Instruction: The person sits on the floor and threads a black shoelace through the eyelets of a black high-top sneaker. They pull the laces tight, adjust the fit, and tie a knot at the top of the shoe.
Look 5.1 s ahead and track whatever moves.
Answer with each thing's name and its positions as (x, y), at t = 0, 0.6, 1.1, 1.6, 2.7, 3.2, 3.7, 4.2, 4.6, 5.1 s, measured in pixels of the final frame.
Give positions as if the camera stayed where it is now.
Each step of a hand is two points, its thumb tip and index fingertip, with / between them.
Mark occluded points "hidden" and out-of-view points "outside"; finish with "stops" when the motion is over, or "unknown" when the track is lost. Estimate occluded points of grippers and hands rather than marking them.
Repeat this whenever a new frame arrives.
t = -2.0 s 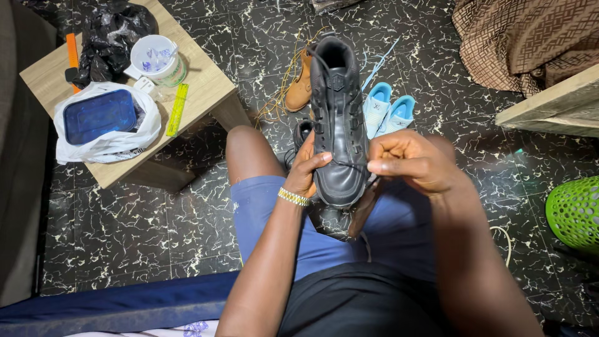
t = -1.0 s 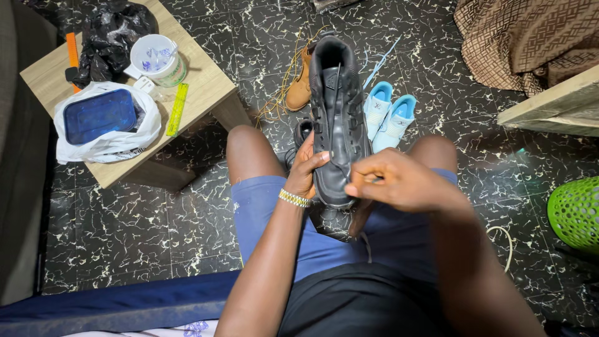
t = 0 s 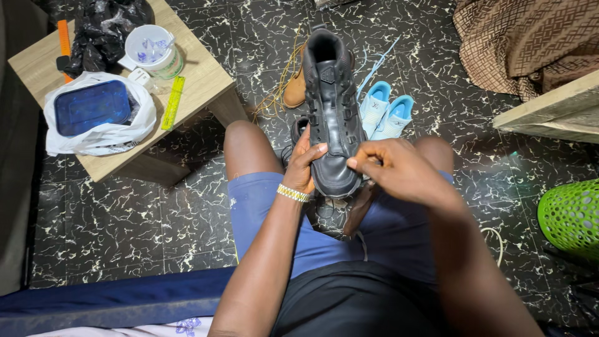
black high-top boot: (333, 112) (327, 108) (327, 109) (325, 109) (327, 110) (325, 111) (330, 113) (297, 104) (260, 121) (261, 116)
black shoelace: (343, 156) (366, 141) (363, 139) (342, 149) (337, 150) (336, 149) (338, 152) (303, 159) (270, 165) (282, 161)
left hand: (326, 147)/(327, 119) (322, 144)/(322, 114) (326, 145)/(321, 114) (329, 145)/(305, 112) (329, 147)/(307, 109) (330, 146)/(307, 107) (331, 148)/(308, 108) (314, 147)/(266, 114) (262, 154)/(239, 132) (284, 172)/(276, 157)
right hand: (353, 165)/(363, 173) (428, 123)/(424, 143) (407, 120)/(403, 126) (350, 149)/(350, 147) (345, 153)/(344, 144) (346, 152)/(344, 144) (352, 157)/(346, 147) (322, 165)/(325, 151) (281, 171)/(276, 160) (295, 160)/(291, 156)

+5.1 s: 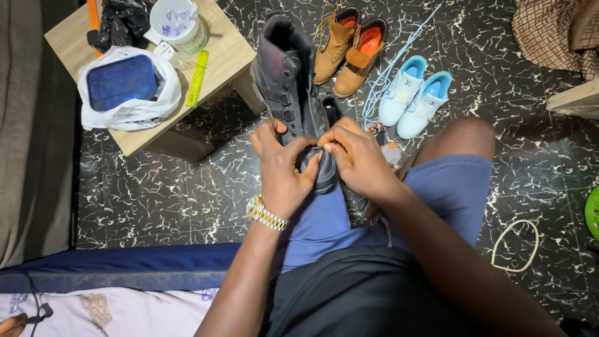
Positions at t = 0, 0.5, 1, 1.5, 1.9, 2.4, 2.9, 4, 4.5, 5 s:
black shoelace: (315, 148) (321, 148) (321, 151) (316, 150) (314, 150) (310, 150) (277, 147) (304, 148) (312, 148) (307, 147)
left hand: (318, 160)/(309, 144) (320, 153)/(310, 148) (318, 155)/(308, 150) (305, 156)/(302, 151) (305, 148)/(300, 146) (301, 155)/(296, 151) (205, 146)/(204, 146) (306, 157)/(293, 150) (304, 154)/(293, 148) (301, 151)/(288, 141)
right hand: (330, 147)/(326, 143) (333, 148)/(329, 143) (335, 147)/(332, 145) (328, 150)/(326, 143) (323, 153)/(317, 142) (319, 156)/(319, 143) stops

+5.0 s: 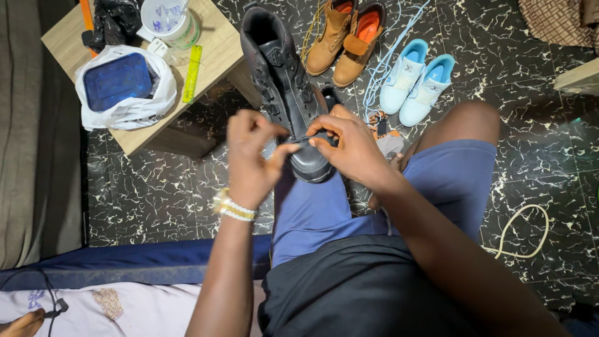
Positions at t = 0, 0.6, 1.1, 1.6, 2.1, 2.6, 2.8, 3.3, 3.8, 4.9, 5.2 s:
black shoelace: (299, 139) (305, 137) (299, 138) (298, 139) (298, 139) (300, 141) (288, 135) (282, 135) (281, 141) (294, 137) (284, 137)
left hand: (293, 144)/(278, 134) (293, 139)/(285, 137) (297, 145)/(281, 135) (300, 149)/(284, 141) (301, 145)/(284, 138) (300, 144)/(280, 135) (262, 119)/(250, 127) (251, 114)/(241, 125) (238, 116)/(230, 126) (293, 147)/(269, 134) (256, 123)/(247, 129)

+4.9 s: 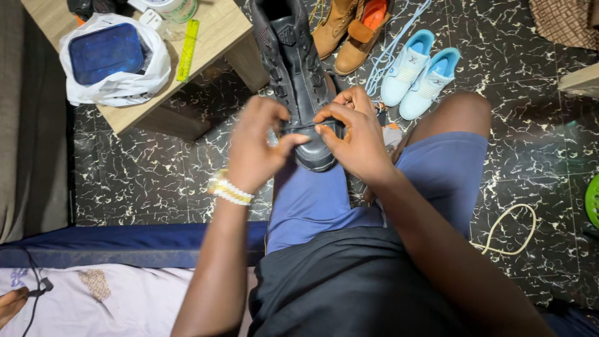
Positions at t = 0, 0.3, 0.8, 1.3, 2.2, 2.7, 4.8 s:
black high-top boot: (296, 81) (296, 82) (299, 79) (296, 81) (290, 79) (296, 78) (266, 80)
black shoelace: (299, 126) (288, 126) (286, 125) (282, 125) (283, 124) (279, 126) hidden
left hand: (300, 137)/(276, 122) (259, 110)/(250, 116) (244, 102)/(237, 113) (242, 102)/(234, 118) (257, 108)/(248, 118) (244, 109)/(240, 117) (290, 131)/(290, 100)

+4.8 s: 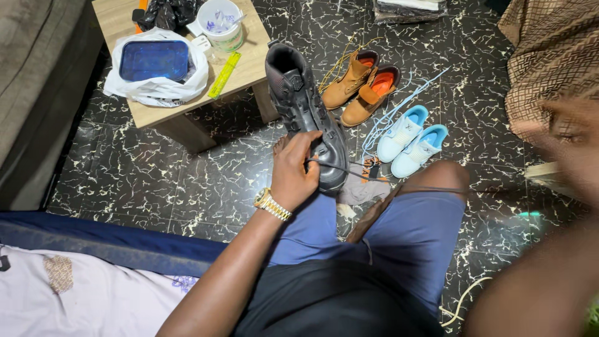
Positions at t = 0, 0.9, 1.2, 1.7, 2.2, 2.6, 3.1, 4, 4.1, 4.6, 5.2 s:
black high-top boot: (304, 112) (338, 101) (389, 119) (455, 162) (442, 201) (526, 133) (464, 134) (355, 145) (340, 147) (309, 109) (317, 93)
black shoelace: hidden (317, 220) hidden hidden hidden (315, 213) (370, 211) hidden hidden hidden hidden
pair of tan boots: (360, 88) (360, 88) (360, 88) (360, 88) (360, 88) (360, 88) (360, 88) (360, 88) (360, 88) (360, 88) (362, 68)
left hand: (312, 161)/(320, 135) (309, 218)/(298, 206) (370, 189)/(344, 133) (443, 214)/(430, 157) (421, 213)/(425, 189) (415, 246)/(423, 213) (364, 217)/(361, 189) (345, 194)/(336, 156) (342, 181)/(329, 148) (310, 124)/(302, 117) (316, 95)/(303, 96)

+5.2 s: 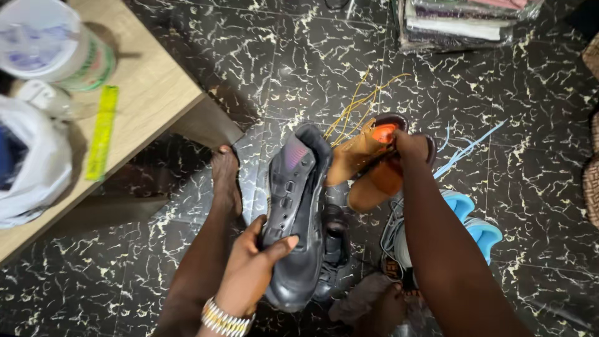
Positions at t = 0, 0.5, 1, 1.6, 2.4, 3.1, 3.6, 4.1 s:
black high-top boot: (296, 217) (296, 213) (299, 213) (301, 237) (310, 230) (313, 201) (326, 219) (314, 230)
black high-top boot: (333, 255) (333, 255) (333, 255) (333, 255) (333, 255) (384, 261) (480, 272) (459, 250)
pair of tan boots: (374, 164) (367, 106) (373, 104) stops
pair of light blue sneakers: (463, 227) (463, 227) (442, 221) (473, 200) (479, 183) (479, 183) (479, 183) hidden
light blue shoelaces: (454, 159) (454, 159) (454, 159) (454, 159) (424, 175) (420, 187) (420, 187) hidden
left hand: (292, 239)/(276, 213) (294, 236)/(275, 214) (291, 240)/(283, 215) (284, 266)/(278, 234) (299, 259)/(290, 232) (312, 223)/(304, 215) (317, 240)/(304, 231) (284, 255)/(271, 229)
right hand: (393, 127)/(393, 139) (376, 72)/(392, 72) (470, 193)/(484, 196) (491, 175)/(493, 185) (395, 154)/(405, 149) (412, 239)/(412, 222) (524, 274)/(524, 241) (497, 225)/(504, 201)

